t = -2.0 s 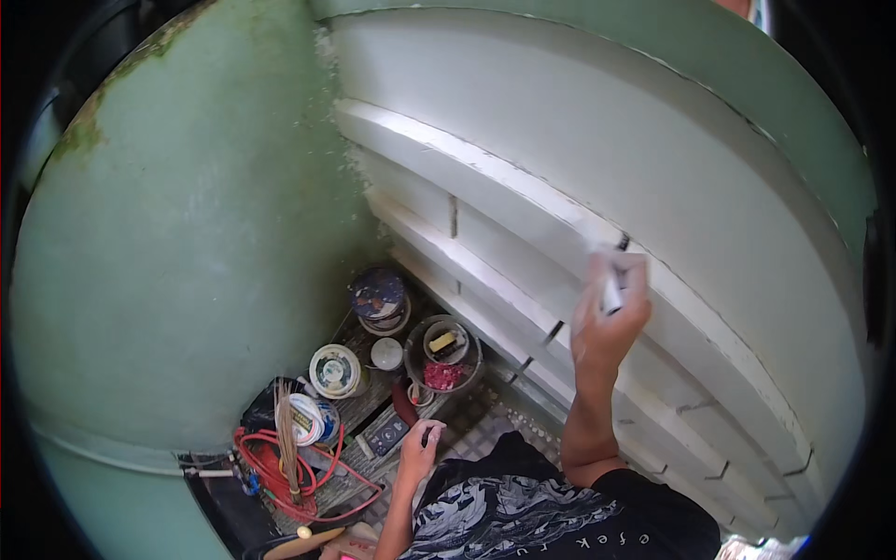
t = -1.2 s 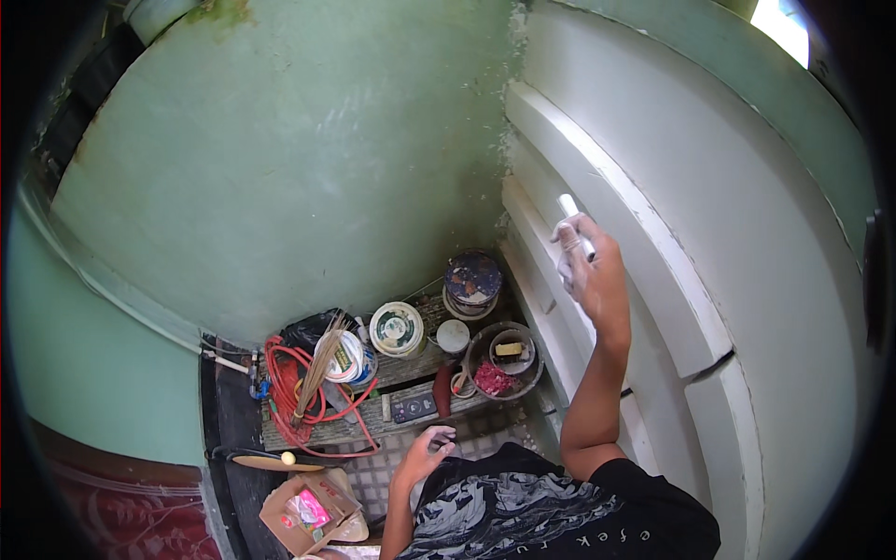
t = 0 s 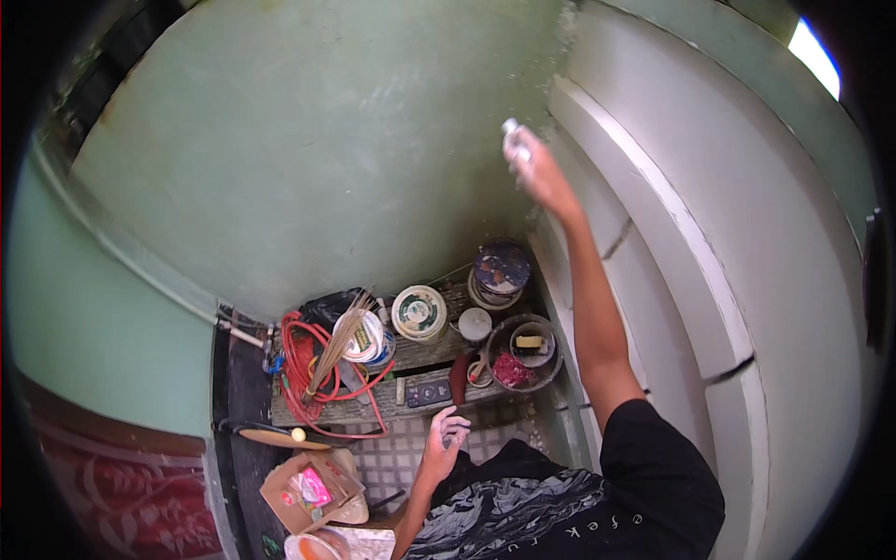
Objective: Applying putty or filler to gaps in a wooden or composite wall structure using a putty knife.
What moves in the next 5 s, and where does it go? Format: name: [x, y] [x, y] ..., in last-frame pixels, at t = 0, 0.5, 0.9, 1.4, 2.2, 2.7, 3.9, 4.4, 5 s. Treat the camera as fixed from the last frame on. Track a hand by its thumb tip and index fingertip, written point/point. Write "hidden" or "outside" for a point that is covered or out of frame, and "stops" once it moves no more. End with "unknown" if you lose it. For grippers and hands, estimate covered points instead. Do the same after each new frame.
white rolled sandpaper: [517, 140] [596, 336] [664, 460] outside [598, 530] [666, 342] [611, 226] [563, 163] [549, 130]
left hand: [463, 434]/[453, 411] [475, 421]/[482, 405] [548, 484]/[561, 480] [534, 491]/[545, 487] [543, 548]/[557, 542] [484, 492]/[493, 490] [468, 419]/[475, 413] [462, 408]/[468, 402] [452, 405]/[456, 399]
right hand: [505, 151]/[509, 150] [595, 350]/[603, 339] [664, 468]/[662, 453] outside/[678, 552] [591, 537]/[588, 533] [663, 340]/[655, 334] [613, 223]/[600, 223] [557, 158]/[553, 163] [545, 123]/[542, 127]

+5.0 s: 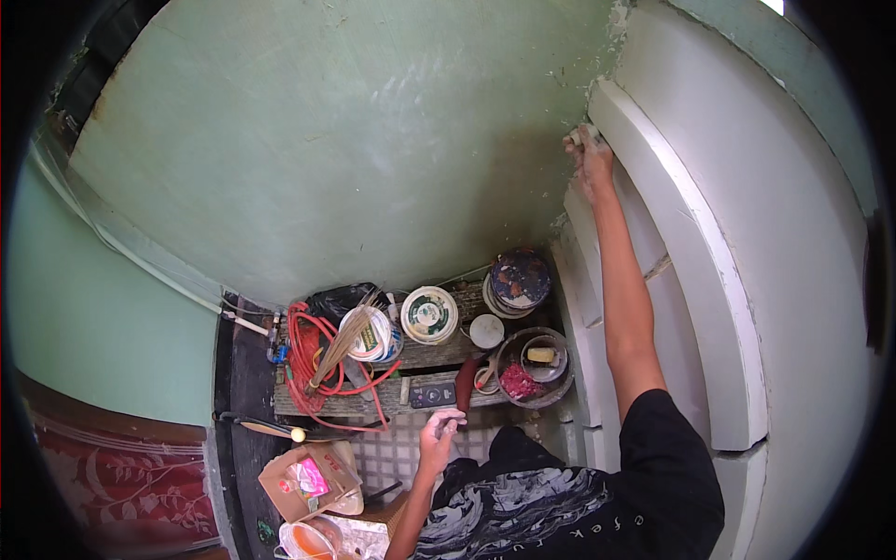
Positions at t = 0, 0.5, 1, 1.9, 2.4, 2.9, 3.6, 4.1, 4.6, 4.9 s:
white rolled sandpaper: [584, 134] [674, 353] [691, 422] [667, 366] [613, 285] [588, 159] [665, 395] [635, 534] outside outside
left hand: [455, 423]/[459, 417] [448, 424]/[450, 414] [456, 433]/[460, 423] [483, 439]/[487, 425] [469, 420]/[474, 411] [430, 424]/[446, 414] [396, 420]/[401, 408] [491, 449]/[501, 421] outside outside
right hand: [580, 126]/[577, 131] [677, 355]/[680, 337] [701, 424]/[701, 404] [675, 359]/[671, 347] [610, 287]/[604, 278] [589, 161]/[579, 158] [658, 395]/[658, 387] [615, 538]/[633, 536] outside outside

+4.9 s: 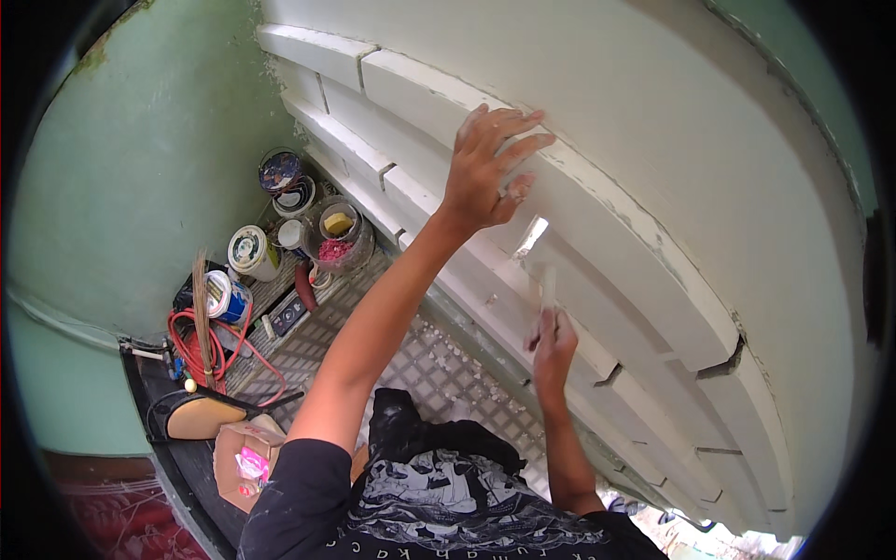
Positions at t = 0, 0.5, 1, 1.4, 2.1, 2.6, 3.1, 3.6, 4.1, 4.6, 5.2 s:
white rolled sandpaper: [547, 297] [578, 342] [673, 332] [685, 312] [677, 287] [680, 370] [603, 394] [702, 427] [731, 429] [690, 409] [652, 459]
left hand: [533, 171]/[552, 142] [516, 153]/[536, 138] [531, 165]/[546, 141] [532, 169]/[549, 143] [528, 170]/[548, 144] [521, 166]/[539, 142] [525, 173]/[544, 143] [584, 397]/[633, 382] [458, 423]/[474, 405] [461, 439]/[475, 421] [459, 453]/[469, 438]
right hand: [545, 313]/[536, 320] [569, 358]/[586, 330] [652, 344]/[683, 318] [669, 306]/[693, 288] [655, 289]/[671, 271] [673, 383]/[692, 358] [603, 402]/[602, 386] [692, 440]/[708, 425] [714, 441]/[733, 428] [696, 437]/[706, 406] [657, 476]/[656, 450]

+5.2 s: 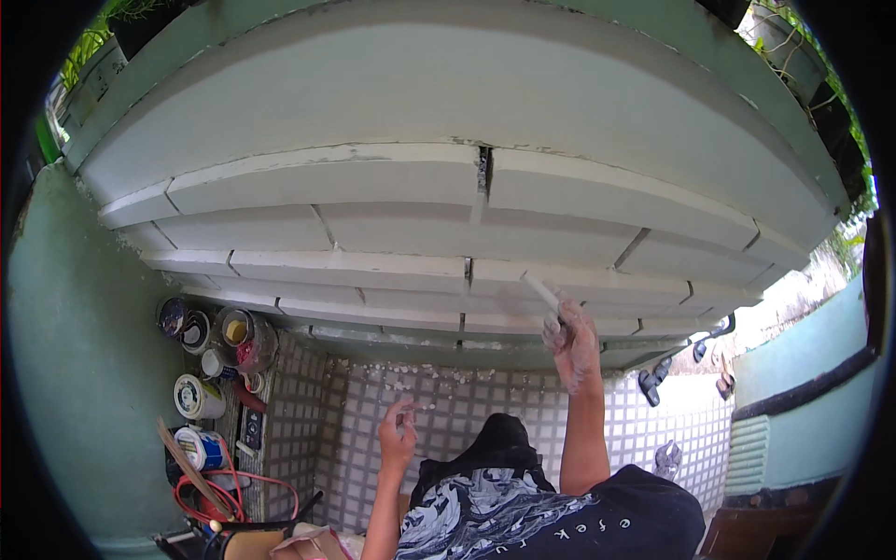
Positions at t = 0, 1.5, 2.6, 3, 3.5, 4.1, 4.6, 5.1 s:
white rolled sandpaper: [547, 297] [663, 231] [606, 233] [624, 234] [672, 242] [752, 279] [688, 265] [694, 261]
left hand: [414, 421]/[414, 405] [538, 193]/[538, 163] [534, 186]/[536, 162] [535, 188]/[535, 163] [537, 193]/[535, 162] [541, 194]/[534, 163] [547, 196]/[535, 161] [560, 310]/[551, 283]
right hand: [563, 305]/[548, 289] [683, 239]/[678, 220] [647, 223]/[638, 213] [652, 243]/[640, 232] [665, 252]/[658, 237] [751, 283]/[744, 278] [691, 269]/[685, 278] [698, 257]/[690, 251]

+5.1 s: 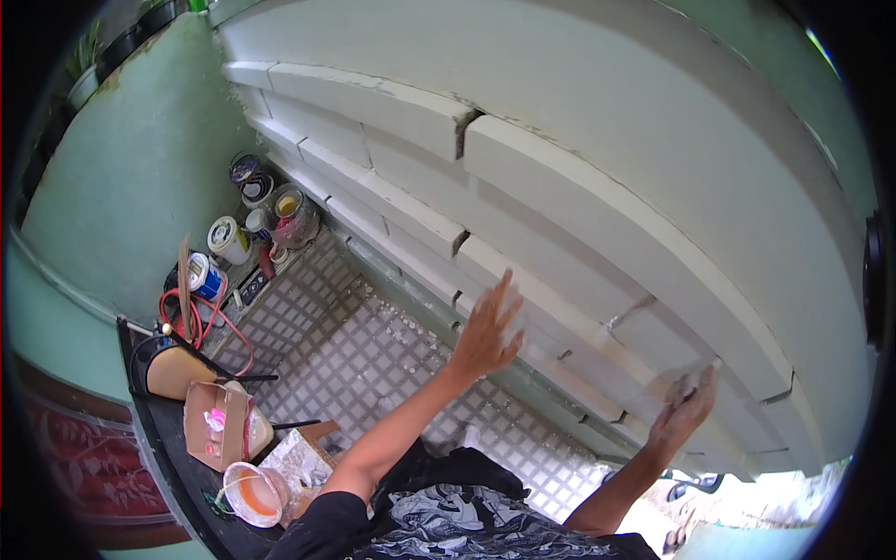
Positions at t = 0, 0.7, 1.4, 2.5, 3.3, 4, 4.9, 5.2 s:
white rolled sandpaper: [700, 378] [469, 210] [459, 226] [637, 394] [704, 473] [704, 446] [695, 489] [726, 484]
left hand: [519, 329]/[517, 291] [407, 368]/[404, 334] [353, 323]/[359, 307] [556, 204]/[573, 165] [587, 214]/[603, 188] [571, 194]/[580, 161] [603, 477]/[605, 459] [595, 479]/[595, 461]
right hand: [705, 375]/[703, 363] [445, 231]/[462, 216] [452, 221]/[468, 214] [617, 385]/[645, 378] [695, 472]/[714, 466] [696, 457]/[714, 435] [696, 493]/[694, 487] [722, 484]/[729, 474]

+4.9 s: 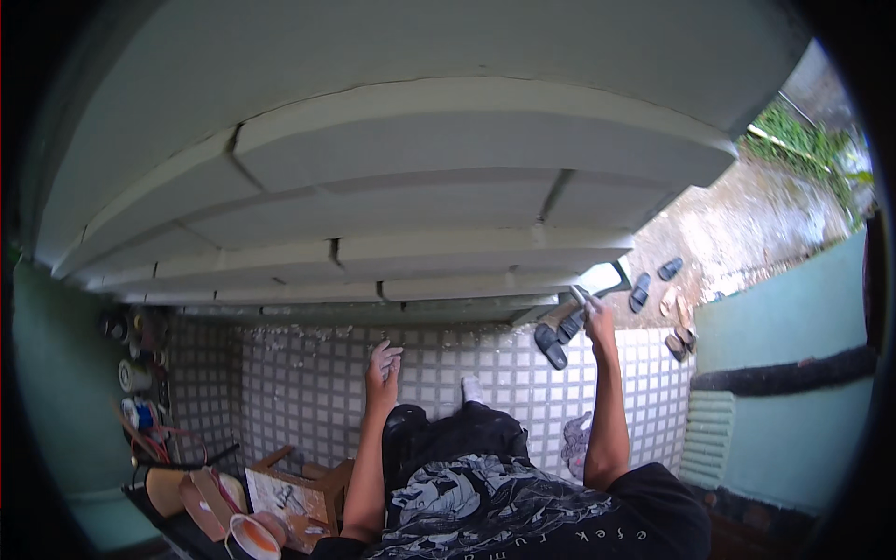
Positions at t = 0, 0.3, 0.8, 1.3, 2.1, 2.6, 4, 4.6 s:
white rolled sandpaper: [584, 300] [585, 278] [413, 263] [304, 319] [255, 267] [239, 264] [247, 268] [227, 286]
left hand: [396, 361]/[386, 342] [388, 368]/[377, 350] [399, 387]/[386, 366] [359, 396]/[352, 383] [281, 398]/[280, 385] [268, 393]/[265, 380] [210, 279]/[194, 261] [266, 360]/[245, 348]
right hand: [587, 305]/[582, 299] [576, 282]/[579, 262] [406, 304]/[392, 289] [325, 322]/[297, 308] [256, 281]/[254, 260] [239, 278]/[235, 259] [248, 273]/[242, 254] [230, 298]/[219, 282]

